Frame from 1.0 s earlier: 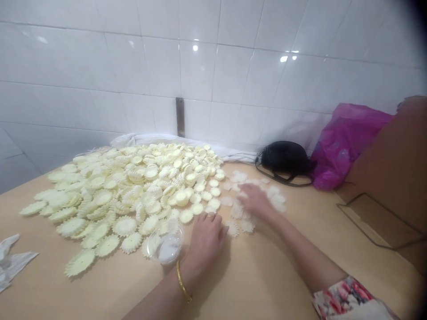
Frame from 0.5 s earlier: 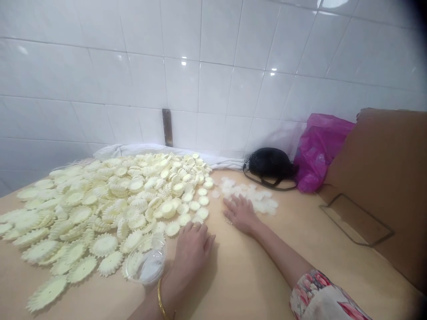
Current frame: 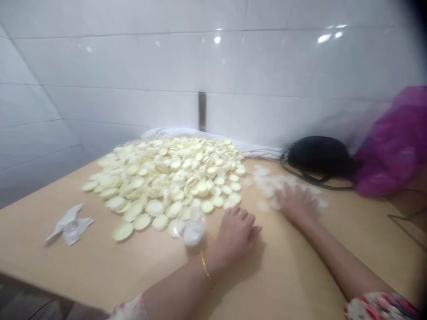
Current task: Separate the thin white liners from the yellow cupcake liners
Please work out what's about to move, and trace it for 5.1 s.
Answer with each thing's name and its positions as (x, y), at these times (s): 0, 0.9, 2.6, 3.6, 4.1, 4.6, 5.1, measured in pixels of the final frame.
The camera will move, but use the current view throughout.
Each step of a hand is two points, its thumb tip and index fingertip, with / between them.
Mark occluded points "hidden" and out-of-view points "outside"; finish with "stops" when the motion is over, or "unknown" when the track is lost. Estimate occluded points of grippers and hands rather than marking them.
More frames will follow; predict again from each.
left hand: (258, 228)/(252, 231) (265, 240)/(268, 239) unknown
right hand: (278, 192)/(284, 184) (214, 200)/(211, 206) (187, 242)/(199, 247) (181, 256)/(184, 247) (176, 250)/(190, 251) (252, 228)/(240, 214) (259, 205)/(250, 212)

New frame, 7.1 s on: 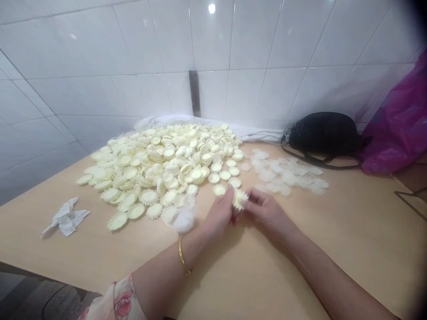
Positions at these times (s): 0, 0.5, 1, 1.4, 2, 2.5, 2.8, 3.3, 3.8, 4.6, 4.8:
yellow cupcake liner stack: (240, 198) (252, 191) (243, 203) (240, 207) (247, 199) (245, 195) (256, 195) (248, 216) (247, 216) (243, 218) (244, 222)
thin white liner: hidden hidden hidden hidden hidden hidden hidden hidden (251, 200) (257, 208) (260, 210)
left hand: (235, 186)/(238, 210) (248, 193)/(244, 204) (248, 195)/(244, 203) (241, 188)/(242, 206) (249, 195)/(245, 205) (241, 186)/(242, 201) (260, 200)/(251, 206) (253, 202)/(254, 202) (252, 200)/(249, 212) (257, 203)/(249, 210) (261, 207)/(256, 207)
right hand: (241, 200)/(240, 204) (247, 189)/(255, 201) (243, 191)/(249, 203) (239, 198)/(245, 206) (250, 186)/(250, 201) (252, 195)/(252, 202) (266, 183)/(270, 193) (266, 190)/(265, 197) (253, 197)/(253, 209) (253, 193)/(266, 209) (253, 194)/(265, 210)

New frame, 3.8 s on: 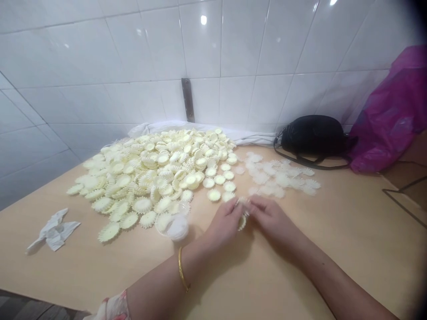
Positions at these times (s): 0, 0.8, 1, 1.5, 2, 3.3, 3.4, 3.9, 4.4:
yellow cupcake liner stack: (242, 220) (237, 223) (238, 227) (231, 220) (234, 225) (239, 227) (239, 226) (240, 228) (238, 220)
thin white liner: (244, 204) (251, 212) (254, 214) (252, 203) hidden (275, 239) stops
thin white liner: hidden hidden hidden hidden (248, 216) (252, 214) (251, 213) (253, 218) (271, 211)
left hand: (246, 205)/(243, 216) (250, 207)/(242, 214) (254, 211)/(250, 211) (241, 199)/(238, 212) (250, 208)/(243, 216) (253, 210)/(244, 217) (251, 206)/(242, 214) (252, 209)/(246, 214) (244, 205)/(239, 209)
right hand: (247, 201)/(247, 213) (246, 197)/(260, 212) (245, 198)/(258, 214) (250, 201)/(258, 210) (246, 215)/(252, 220) (248, 199)/(257, 216) (248, 198)/(258, 214) (249, 203)/(258, 218) (265, 203)/(282, 212)

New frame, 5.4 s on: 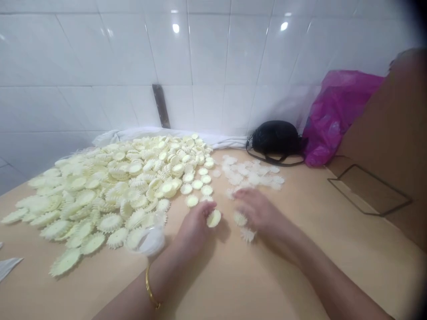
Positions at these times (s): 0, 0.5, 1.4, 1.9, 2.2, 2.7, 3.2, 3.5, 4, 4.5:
yellow cupcake liner stack: (213, 218) (215, 216) (216, 218) (216, 221) (220, 224) (222, 222) (218, 225) (218, 217) (221, 221) (217, 222)
pile of thin white liners: (251, 174) (249, 171) (241, 173) stops
thin white liner: hidden hidden hidden hidden (217, 211) (246, 192) hidden hidden hidden hidden
left hand: (214, 202)/(218, 206) (217, 218)/(212, 204) (224, 216)/(219, 215) (218, 205)/(217, 224) (225, 210)/(223, 224) (226, 214)/(221, 225) (220, 206)/(220, 224) (220, 206)/(216, 222) (221, 208)/(222, 223) (215, 204)/(220, 229)
right hand: (238, 207)/(231, 198) (241, 192)/(240, 181) (245, 167)/(247, 162) (214, 206)/(211, 213) (219, 205)/(218, 203) (243, 191)/(239, 192) (215, 211)/(218, 217) (234, 204)/(236, 208) (223, 201)/(222, 211) (217, 208)/(223, 218)

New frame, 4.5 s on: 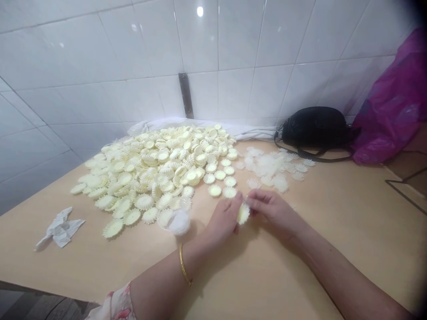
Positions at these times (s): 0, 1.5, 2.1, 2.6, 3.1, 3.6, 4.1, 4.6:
yellow cupcake liner stack: (244, 213) (241, 208) (240, 207) (240, 206) (241, 211) (239, 207) (245, 206) (254, 189)
left hand: (241, 195)/(246, 221) (243, 196)/(237, 213) unknown
right hand: (245, 199)/(249, 211) (257, 189)/(253, 194) unknown

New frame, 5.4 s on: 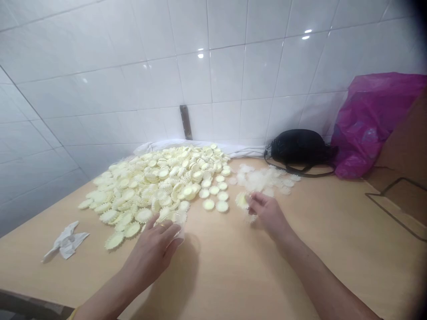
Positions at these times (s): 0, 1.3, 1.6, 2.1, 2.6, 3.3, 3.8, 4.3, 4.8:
yellow cupcake liner stack: (242, 201) (234, 209) (240, 213) (237, 219) (233, 213) (236, 219) (238, 215) (239, 213) (235, 218)
left hand: (178, 237)/(179, 238) (237, 208)/(234, 215) (237, 205)/(231, 217) (242, 207)/(234, 219) (237, 203)/(231, 210) (240, 205)/(240, 220) (242, 210)/(238, 221) (238, 210)/(232, 222) (236, 204)/(239, 217)
right hand: (244, 196)/(247, 206) (236, 202)/(240, 216) (239, 201)/(242, 217) (236, 204)/(240, 213) (247, 201)/(250, 209) (238, 202)/(239, 214) (256, 196)/(256, 201) (244, 198)/(242, 206) (237, 200)/(237, 217)

